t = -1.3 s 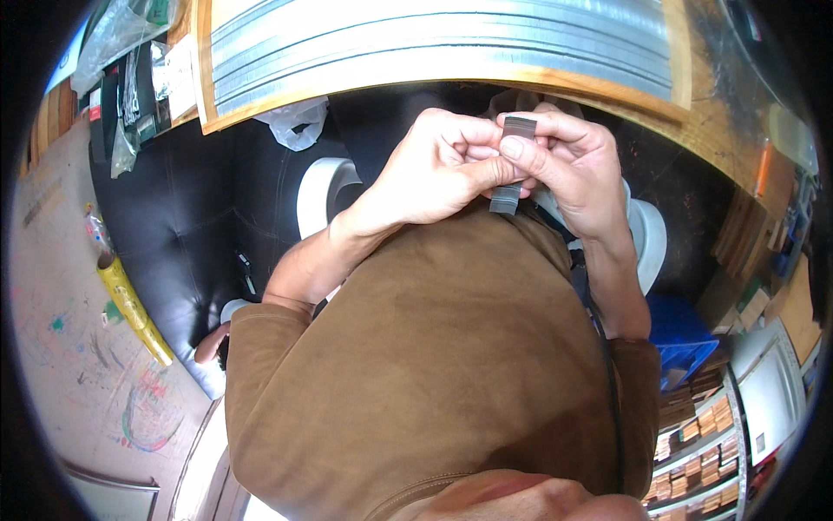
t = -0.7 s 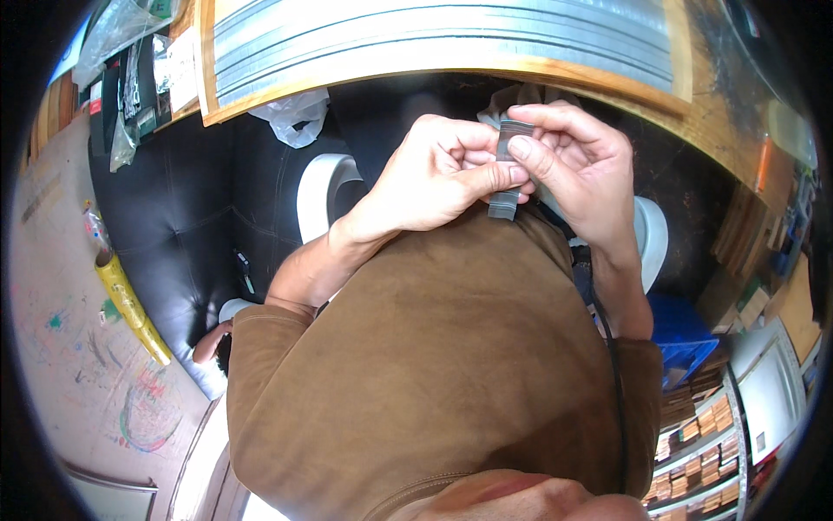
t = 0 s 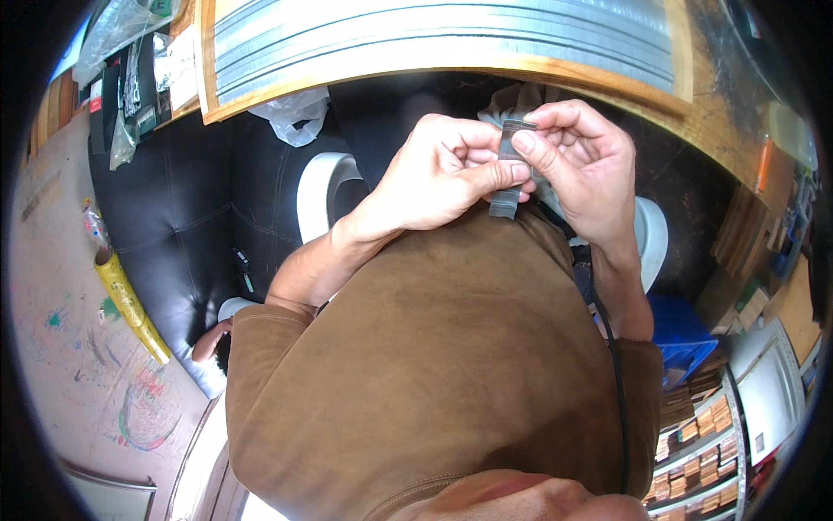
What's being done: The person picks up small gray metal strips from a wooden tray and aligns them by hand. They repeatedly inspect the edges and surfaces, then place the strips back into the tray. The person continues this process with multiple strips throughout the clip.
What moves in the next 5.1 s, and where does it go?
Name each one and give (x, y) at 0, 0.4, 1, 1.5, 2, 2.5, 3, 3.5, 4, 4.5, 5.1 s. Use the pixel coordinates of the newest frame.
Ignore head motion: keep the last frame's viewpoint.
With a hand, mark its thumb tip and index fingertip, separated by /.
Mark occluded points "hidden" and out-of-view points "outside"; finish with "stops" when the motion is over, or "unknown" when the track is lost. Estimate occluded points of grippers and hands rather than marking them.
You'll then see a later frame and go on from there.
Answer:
small gray metal strip: (505, 164) (505, 165) (503, 162) (506, 162) (507, 161) (507, 164) (501, 148) (521, 157) outside hidden outside
small gray metal strip: (518, 168) (518, 169) (520, 170) (523, 170) (525, 170) (528, 172) (707, 149) (541, 164) outside hidden outside
left hand: (528, 172)/(537, 169) (530, 171)/(538, 169) (526, 169)/(534, 162) (530, 171)/(535, 166) (526, 167)/(537, 163) (526, 170)/(537, 165) (520, 149)/(524, 147) (541, 170)/(551, 163) outside unknown

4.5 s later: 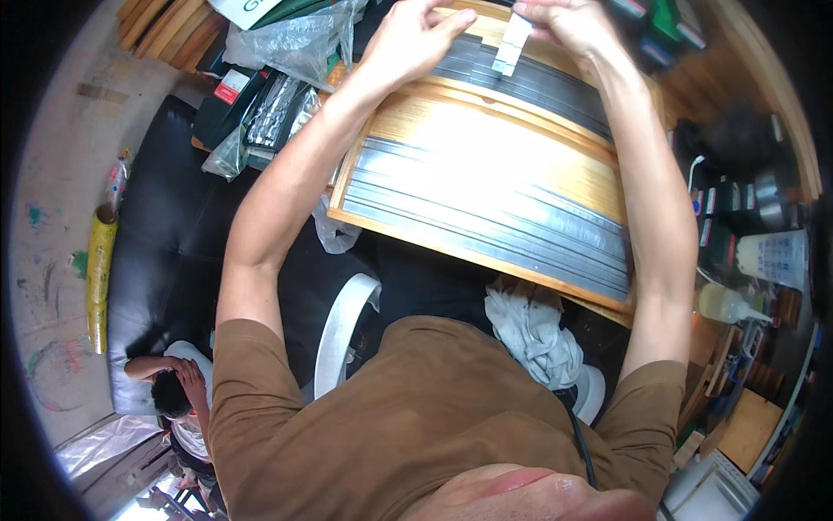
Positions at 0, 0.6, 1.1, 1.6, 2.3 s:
small gray metal strip: (510, 44) (490, 62) hidden hidden hidden
small gray metal strip: (514, 46) (493, 63) hidden hidden hidden
left hand: (474, 30)/(471, 13) (493, 127)/(497, 88) (495, 127)/(495, 82) (485, 109)/(478, 73) (500, 314)/(512, 303)
right hand: (527, 12)/(522, 15) (499, 35)/(493, 34) (511, 56)/(512, 65) (497, 59)/(499, 65) (622, 65)/(612, 35)

